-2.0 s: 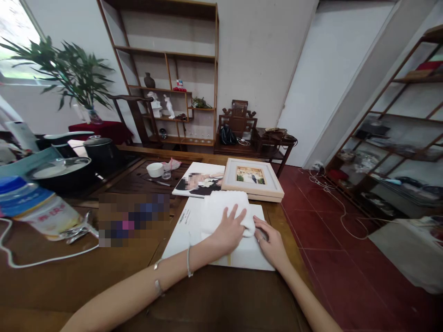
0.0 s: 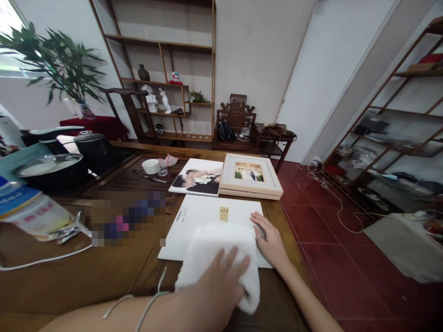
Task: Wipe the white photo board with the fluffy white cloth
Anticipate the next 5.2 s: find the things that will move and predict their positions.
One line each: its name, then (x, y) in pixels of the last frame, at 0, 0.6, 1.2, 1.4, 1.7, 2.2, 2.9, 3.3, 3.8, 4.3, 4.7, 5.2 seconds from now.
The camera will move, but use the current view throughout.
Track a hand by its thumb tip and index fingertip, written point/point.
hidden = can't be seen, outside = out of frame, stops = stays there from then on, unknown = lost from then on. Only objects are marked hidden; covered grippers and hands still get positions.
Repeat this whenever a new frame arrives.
fluffy white cloth: (219, 261) (223, 242) (219, 232) (218, 230) (230, 215) (213, 210) (205, 212) (213, 236) (194, 228) (187, 215) (180, 246) (188, 205)
left hand: (235, 306)/(238, 292) (238, 277)/(243, 273) unknown

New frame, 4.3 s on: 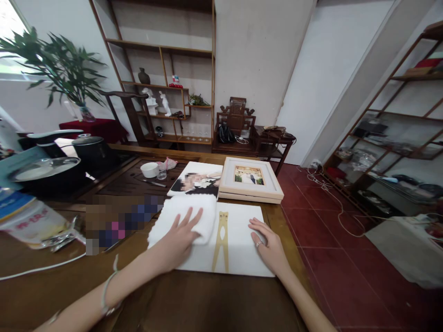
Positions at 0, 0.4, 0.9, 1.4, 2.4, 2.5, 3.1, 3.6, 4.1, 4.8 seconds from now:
fluffy white cloth: (185, 220) (178, 254) (187, 210) (189, 225) (198, 223) (201, 232) (197, 228) (199, 231) (202, 243) (205, 225)
left hand: (181, 244)/(196, 243) (168, 295)/(189, 295) (178, 232)/(196, 232) (179, 249)/(201, 249) (194, 250)/(210, 247) (195, 271)/(212, 266) (198, 256)/(211, 253) (200, 258)/(216, 256) (199, 279)/(219, 274) (206, 252)/(219, 252)

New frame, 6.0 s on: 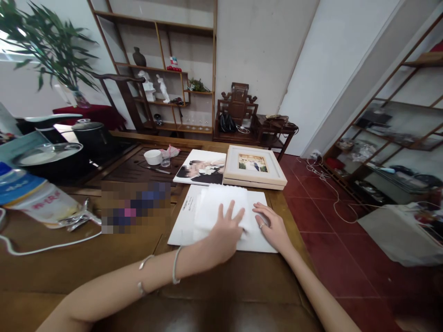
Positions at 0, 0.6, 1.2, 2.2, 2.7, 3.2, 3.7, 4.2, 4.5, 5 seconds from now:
fluffy white cloth: (222, 210) (231, 208) (238, 199) (218, 210) (210, 223) (177, 215) (176, 211) (180, 216) (182, 218) (177, 206)
dark wedding photo board with white back: (223, 218) (223, 218) (223, 218) (223, 218) (223, 218) (218, 217) (220, 218) (223, 215) (229, 216) (242, 214)
left hand: (236, 242)/(242, 234) (248, 228)/(250, 222) (244, 212)/(256, 206) (215, 232)/(235, 231) (217, 251)/(229, 246) (172, 238)/(188, 239) (186, 246)/(179, 239) (178, 239)/(188, 216) (171, 235)/(191, 218) (170, 225)/(168, 221)
right hand: (258, 216)/(252, 212) (264, 212)/(261, 200) (261, 214)/(255, 209) (260, 215)/(254, 210) (260, 215)/(254, 210) (248, 225)/(244, 210) (221, 250)/(217, 221) (221, 243)/(217, 230) (222, 244)/(221, 220) (250, 226)/(246, 222)

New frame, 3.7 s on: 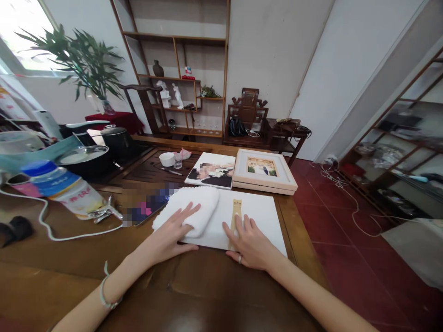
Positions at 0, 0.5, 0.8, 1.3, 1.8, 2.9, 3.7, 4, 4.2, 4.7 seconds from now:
fluffy white cloth: (187, 211) (190, 215) (192, 218) (187, 206) (196, 205) (199, 201) (192, 191) (193, 191) (185, 206) (199, 247)
dark wedding photo board with white back: (228, 220) (231, 218) (237, 218) (250, 217) (253, 220) (250, 220) (252, 220) (261, 212) (281, 192) (247, 205)
left hand: (195, 245)/(188, 238) (188, 237)/(198, 216) (182, 233)/(201, 218) (181, 224)/(180, 220) (186, 222)/(181, 230) (186, 220)/(181, 230) (178, 219)/(181, 226) (176, 219)/(182, 222) (180, 226)/(187, 231) (181, 285)/(207, 227)
right hand: (229, 253)/(225, 223) (228, 245)/(225, 232) (230, 246)/(229, 222) (258, 229)/(254, 225) (260, 229)/(257, 227) (258, 232)/(251, 224) (258, 232)/(251, 224) (262, 221)/(259, 212) (298, 183)/(295, 177) (273, 179)/(268, 177)

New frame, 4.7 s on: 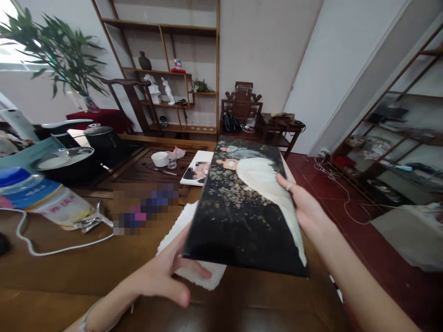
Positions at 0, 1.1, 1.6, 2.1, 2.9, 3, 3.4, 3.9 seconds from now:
dark wedding photo board with white back: (248, 205) hidden hidden (192, 179) (202, 189) stops
light couple portrait photo board: (201, 169) (207, 166) (204, 159) (198, 157) (206, 168) stops
right hand: (274, 177)/(268, 174) (215, 186)/(213, 175) (217, 168)/(209, 164) (213, 165)/(210, 161) (217, 185)/(212, 178) (217, 186)/(212, 178) (217, 189)/(210, 180) (251, 184)/(244, 176)

